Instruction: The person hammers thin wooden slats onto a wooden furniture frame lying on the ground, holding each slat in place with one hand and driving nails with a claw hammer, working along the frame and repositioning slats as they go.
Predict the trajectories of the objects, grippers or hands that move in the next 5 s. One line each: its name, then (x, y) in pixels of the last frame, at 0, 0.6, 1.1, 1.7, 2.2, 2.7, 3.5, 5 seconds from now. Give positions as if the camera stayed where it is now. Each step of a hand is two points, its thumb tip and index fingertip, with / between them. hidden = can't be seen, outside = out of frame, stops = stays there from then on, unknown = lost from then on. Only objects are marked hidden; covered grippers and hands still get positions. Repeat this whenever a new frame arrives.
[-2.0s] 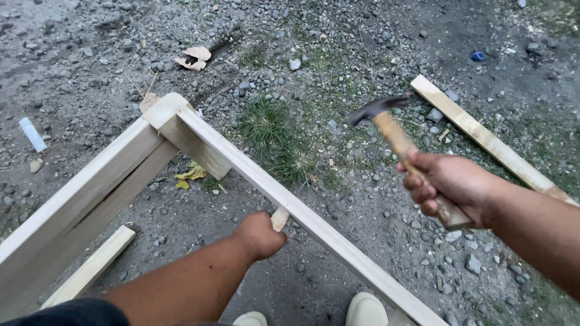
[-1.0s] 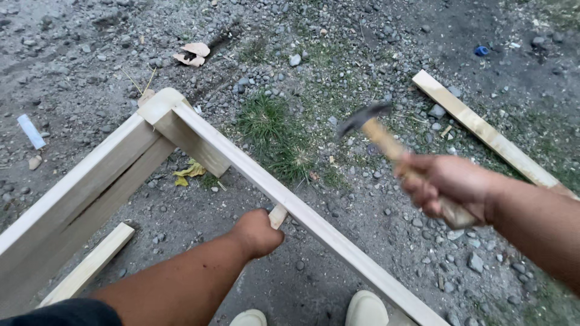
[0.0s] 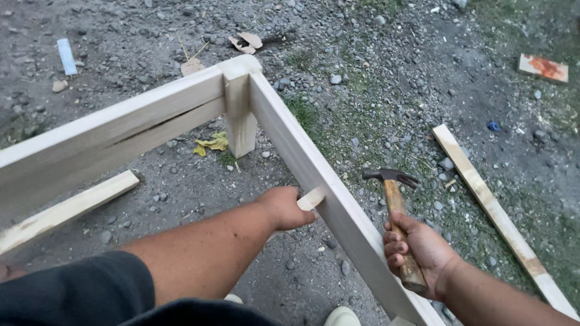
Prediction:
claw hammer with wooden handle: (397, 212) (395, 208) (397, 209) (399, 211) (400, 210) (399, 209) (399, 207) (434, 171)
thin pale wooden slat: (308, 201) (310, 199) (310, 201) (310, 205) (309, 201) (311, 204) (310, 203) (299, 209)
right hand: (394, 213)/(392, 226) (396, 209)/(391, 225) (398, 210)/(393, 226) (398, 213)/(392, 229) (399, 212)/(394, 228) (397, 212)/(392, 227) (398, 209)/(393, 225) (438, 176)/(429, 194)

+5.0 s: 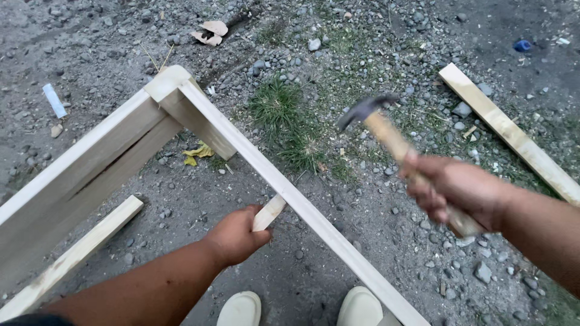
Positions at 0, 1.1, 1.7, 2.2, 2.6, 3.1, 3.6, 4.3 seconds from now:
claw hammer with wooden handle: (402, 152) (427, 137) (387, 185) (379, 209) (377, 267) (307, 290) (304, 274) (303, 273)
thin pale wooden slat: (266, 216) (272, 219) (274, 220) (284, 218) (288, 218) (285, 212) stops
left hand: (269, 235)/(266, 218) (275, 237)/(269, 222) (275, 238)/(271, 223) (285, 240)/(276, 227) (288, 242)/(278, 229) (284, 236)/(275, 222) stops
right hand: (408, 157)/(401, 180) (433, 140)/(415, 160) (394, 180)/(399, 205) (381, 208)/(376, 229) (391, 292)/(393, 306) (309, 305)/(316, 315) (296, 288)/(306, 297) (303, 296)/(315, 299)

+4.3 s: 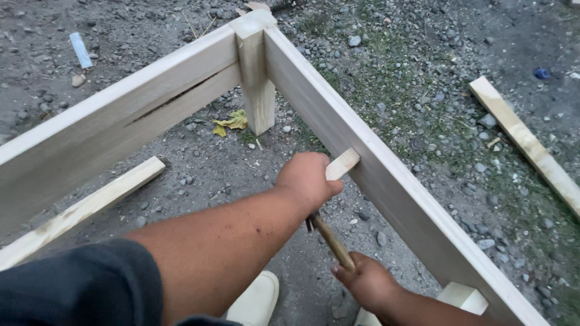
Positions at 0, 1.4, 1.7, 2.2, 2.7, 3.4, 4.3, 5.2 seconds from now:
claw hammer with wooden handle: (335, 246) (341, 240) (337, 242) (341, 236) (341, 239) (346, 232) (353, 248) (348, 251)
thin pale wooden slat: (337, 168) (344, 170) (345, 170) (345, 169) (344, 168) (354, 162) (362, 164) (363, 167)
left hand: (339, 189)/(327, 179) (343, 193)/(332, 180) (343, 190)/(332, 177) (342, 191)/(333, 178) (341, 189)/(331, 178) (350, 183)/(337, 179) (360, 186)/(349, 180) (361, 189)/(348, 181)
right hand: (335, 269)/(345, 275) (339, 259)/(348, 261) (338, 260)/(349, 261) (341, 255)/(351, 260) (345, 260)/(356, 260) (348, 252)/(360, 259) (356, 269)/(371, 273) (354, 275)/(366, 278)

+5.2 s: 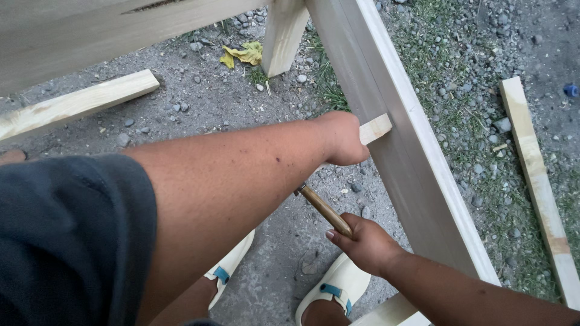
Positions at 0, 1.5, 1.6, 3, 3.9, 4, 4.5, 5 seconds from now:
claw hammer with wooden handle: (328, 213) (374, 239) (379, 242) (468, 132) (511, 119) (433, 146) (474, 131) (481, 146)
thin pale wooden slat: (370, 132) (298, 157) (297, 158) (320, 127) stops
left hand: (361, 155)/(349, 143) (366, 126)/(332, 132) (364, 125)/(331, 133) (340, 130)/(311, 139) stops
right hand: (328, 236)/(338, 242) (389, 256)/(401, 272) (396, 259)/(404, 277) (467, 132)/(455, 148) (498, 124)/(490, 130) (438, 147)/(430, 156) (466, 135)/(460, 144) (466, 149)/(450, 160)

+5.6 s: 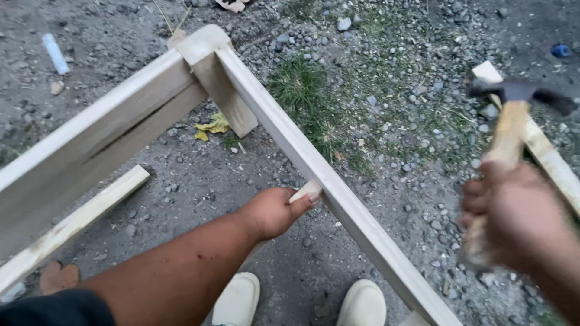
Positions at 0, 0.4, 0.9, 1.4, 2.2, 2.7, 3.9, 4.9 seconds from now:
claw hammer with wooden handle: (504, 152) (422, 203) (451, 161) (410, 196) (461, 147) (409, 199) (445, 157) (415, 196)
right hand: (485, 161)/(475, 170) (438, 228)/(432, 223) (439, 177)/(438, 185) (420, 200)/(418, 213) (448, 169)/(441, 174) (420, 201)/(425, 214) (444, 168)/(442, 177) (432, 201)/(437, 211)

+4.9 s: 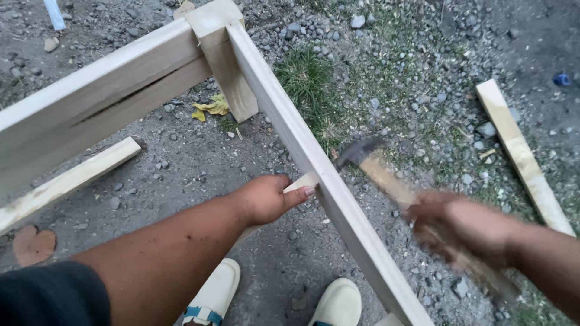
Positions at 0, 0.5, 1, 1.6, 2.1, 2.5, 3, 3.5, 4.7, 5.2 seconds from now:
claw hammer with wooden handle: (408, 201) (452, 166) (415, 198) (456, 163) (440, 171) (427, 180) (466, 218) (526, 281) hidden outside
thin pale wooden slat: (295, 186) (298, 189) (301, 187) (296, 183) (254, 228) (250, 228) (202, 205) (200, 235) stops
left hand: (313, 192)/(291, 190) (316, 195)/(293, 195) (322, 195)/(297, 194) (318, 189)/(292, 184) (309, 189)/(290, 185) (310, 184)/(293, 189) (244, 165)/(214, 147) (180, 142)/(161, 126) unknown
right hand: (424, 208)/(427, 218) (436, 163)/(428, 180) (422, 200)/(425, 213) (460, 165)/(456, 177) (434, 167)/(431, 181) (426, 190)/(422, 196) (457, 228)/(461, 240) (503, 286)/outside unknown

